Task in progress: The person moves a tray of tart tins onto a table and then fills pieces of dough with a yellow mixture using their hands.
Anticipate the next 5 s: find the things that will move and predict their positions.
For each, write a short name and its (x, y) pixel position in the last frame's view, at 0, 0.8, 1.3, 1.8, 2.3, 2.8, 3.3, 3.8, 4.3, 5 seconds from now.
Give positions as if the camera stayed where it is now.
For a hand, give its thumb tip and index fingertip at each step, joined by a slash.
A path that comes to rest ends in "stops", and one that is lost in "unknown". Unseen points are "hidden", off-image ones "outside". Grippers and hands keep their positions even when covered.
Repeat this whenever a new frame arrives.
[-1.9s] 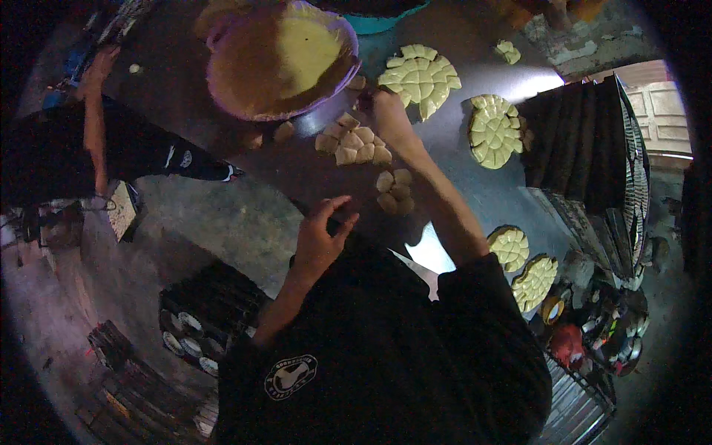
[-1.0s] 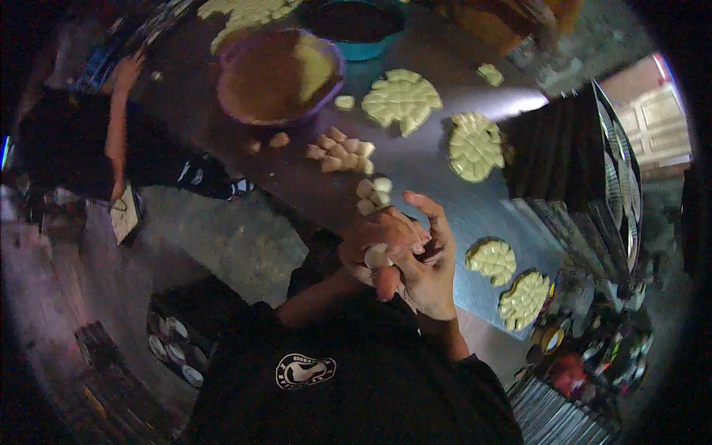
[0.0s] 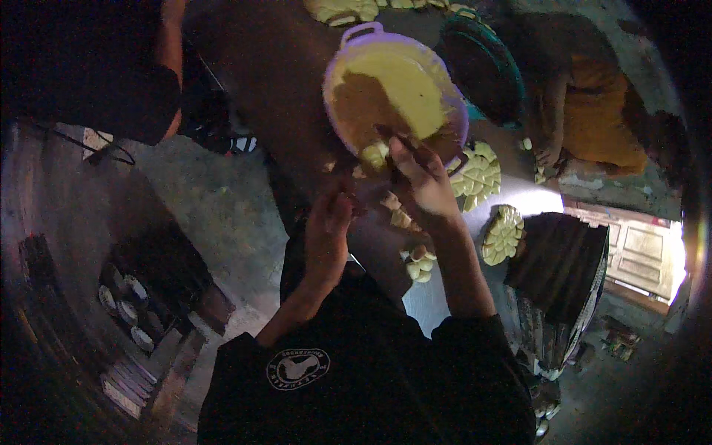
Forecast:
small dough piece: (375, 157) (473, 340) (464, 370) (446, 326) (453, 273) (424, 252) hidden hidden hidden hidden
cluster of dough balls: (419, 264) (419, 264) (419, 264) (419, 264) (419, 264) (419, 264) (424, 245) (566, 358) (576, 308) hidden
small dough piece: (435, 157) (435, 157) (435, 157) (435, 157) (435, 157) (435, 157) (435, 157) (435, 157) (435, 157) (452, 161)
left hand: (348, 203)/(353, 186) (465, 340)/(473, 323) (467, 364)/(469, 355) (441, 312)/(442, 312) (420, 255)/(422, 247) (405, 253)/(412, 244) (378, 253)/(376, 242) (432, 281)/(429, 272) (391, 267)/(381, 254) (378, 238)/(379, 223)
right hand: (390, 146)/(387, 126) (466, 357)/(476, 353) (469, 377)/(475, 375) (436, 336)/(464, 317) (447, 280)/(455, 275) (427, 273)/(435, 262) (434, 253)/(428, 242) (576, 329)/(567, 325) (583, 304)/(580, 297) (433, 167)/(434, 152)

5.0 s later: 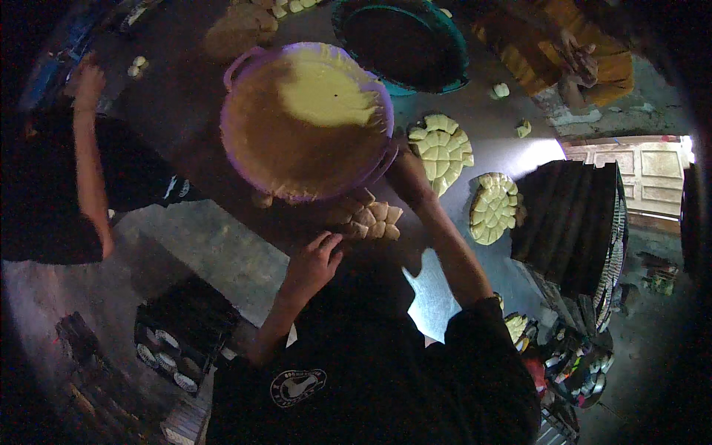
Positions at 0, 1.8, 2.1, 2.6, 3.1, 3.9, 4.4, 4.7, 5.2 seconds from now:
small dough piece: (394, 149) (272, 176) (278, 225) (437, 304) (462, 360) (402, 298) (384, 270) stops
small dough piece: hidden hidden hidden hidden hidden hidden hidden (365, 197) (460, 245)
left hand: (342, 252)/(340, 236) (291, 235)/(285, 218) (282, 241)/(295, 222) (420, 310)/(423, 280) (453, 336)/(458, 330) (394, 280)/(404, 280) (367, 256)/(367, 243) (354, 227)/(349, 209) (398, 252)/(389, 223)
right hand: (385, 159)/(380, 143) (280, 175)/(275, 162) (300, 217)/(297, 191) (432, 315)/(441, 304) (460, 369)/(468, 366) (391, 317)/(408, 285) (392, 271)/(397, 256) (372, 199)/(372, 189) (464, 248)/(468, 241)

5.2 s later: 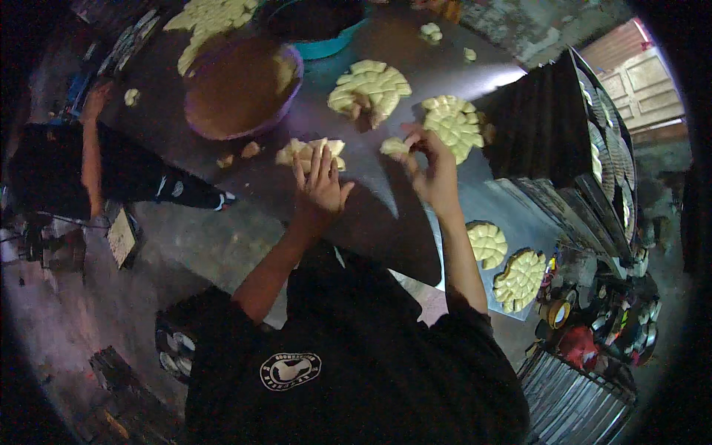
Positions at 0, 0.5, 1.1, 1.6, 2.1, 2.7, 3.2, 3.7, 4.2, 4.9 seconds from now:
small dough piece: (394, 147) (390, 215) (231, 121) (230, 141) (352, 175) (424, 267) (363, 219) (325, 220) (333, 200) (333, 200)
small dough piece: hidden hidden hidden hidden hidden hidden hidden (334, 161) (340, 166) (448, 220)
left hand: (350, 183)/(333, 156) (387, 268)/(387, 206) (247, 185)/(245, 177) (235, 170)/(233, 161) (326, 183)/(339, 163) (417, 237)/(426, 233) (358, 201)/(368, 191) (312, 207)/(322, 199) (307, 177)/(316, 158) (427, 219)/(431, 195)
right hand: (400, 149)/(401, 140) (357, 223)/(371, 178) (237, 126)/(225, 118) (232, 126)/(231, 114) (359, 204)/(359, 170) (430, 285)/(436, 270) (354, 248)/(358, 189) (323, 218)/(335, 204) (355, 167)/(355, 165) (432, 231)/(450, 202)

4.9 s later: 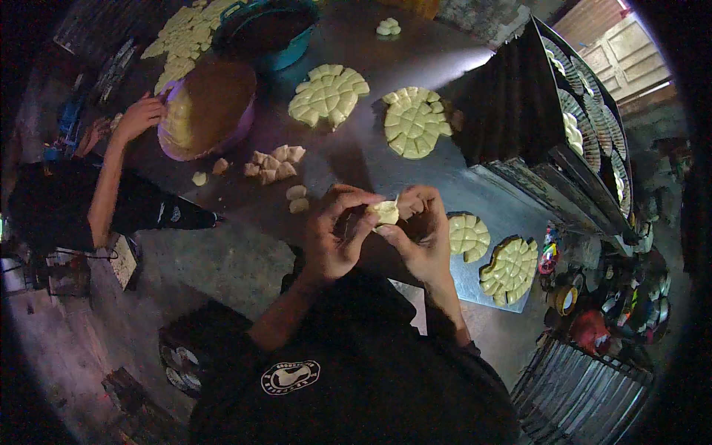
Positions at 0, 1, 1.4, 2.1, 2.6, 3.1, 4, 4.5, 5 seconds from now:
small dough piece: (383, 212) (175, 143) (188, 154) (283, 190) (351, 272) (283, 243) (315, 205) stops
small dough piece: hidden hidden hidden hidden hidden hidden hidden (296, 167) (363, 223)
left hand: (370, 214)/(372, 190) (196, 180)/(210, 173) (197, 198)/(211, 193) (298, 215)/(299, 182) (345, 240)/(351, 230) (304, 232)/(307, 213) (276, 193)/(275, 171) (262, 177)/(275, 143) (358, 214)/(366, 183)
right hand: (380, 226)/(397, 194) (198, 152)/(185, 134) (203, 157)/(200, 147) (311, 209)/(296, 186) (370, 278)/(352, 266) (304, 253)/(291, 218) (324, 214)/(330, 206) (285, 180)/(295, 164) (365, 232)/(385, 210)

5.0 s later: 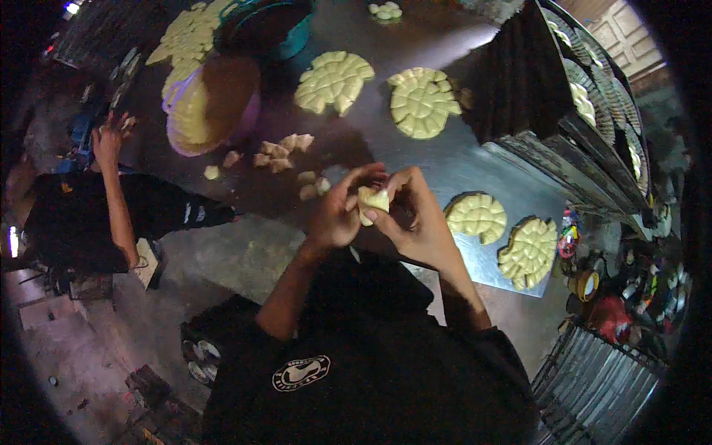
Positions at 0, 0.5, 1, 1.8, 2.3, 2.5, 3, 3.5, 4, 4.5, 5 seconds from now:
small dough piece: (373, 202) (342, 169) (159, 196) (171, 150) (242, 165) (286, 165) (348, 208) (303, 191) (275, 199) (290, 196) (294, 191)
left hand: (368, 194)/(375, 164) (342, 191)/(328, 151) (206, 206)/(198, 176) (183, 181)/(196, 172) (238, 180)/(255, 166) (297, 188)/(295, 160) (338, 189)/(340, 185) (303, 191)/(305, 177) (290, 205)/(305, 205) (278, 194)/(283, 190) (300, 183)/(294, 171)
right hand: (375, 211)/(393, 188) (357, 179)/(362, 148) (195, 189)/(198, 151) (189, 142)/(191, 119) (278, 166)/(271, 147) (323, 190)/(306, 155) (369, 229)/(354, 213) (308, 198)/(302, 186) (289, 214)/(284, 186) (313, 201)/(309, 191) (312, 144)/(321, 135)

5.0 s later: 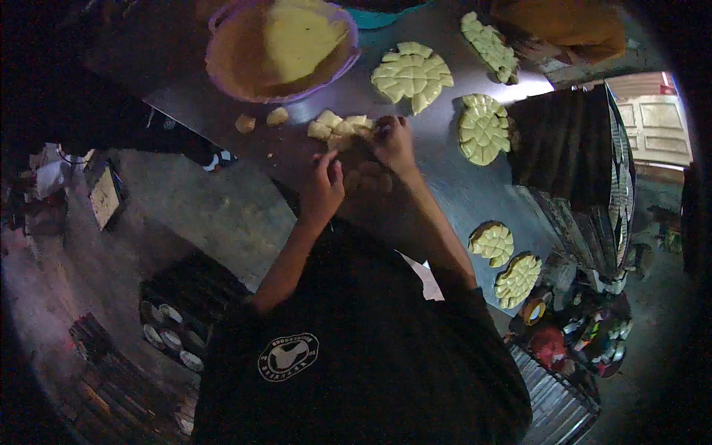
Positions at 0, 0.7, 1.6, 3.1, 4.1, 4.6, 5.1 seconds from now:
small dough piece: (378, 129) (501, 237) (266, 93) (481, 277) (349, 239) (359, 198) (359, 198)
left hand: (342, 168)/(338, 153) (479, 222)/(485, 208) (267, 145)/(277, 132) (465, 245)/(473, 236) (343, 224)/(350, 217) (333, 204)/(332, 195) (343, 198)/(334, 186)
right hand: (365, 130)/(378, 123) (482, 232)/(497, 214) (284, 98)/(281, 91) (479, 289)/(490, 280) (339, 243)/(359, 218) (364, 238)/(374, 226) (467, 250)/(470, 238)

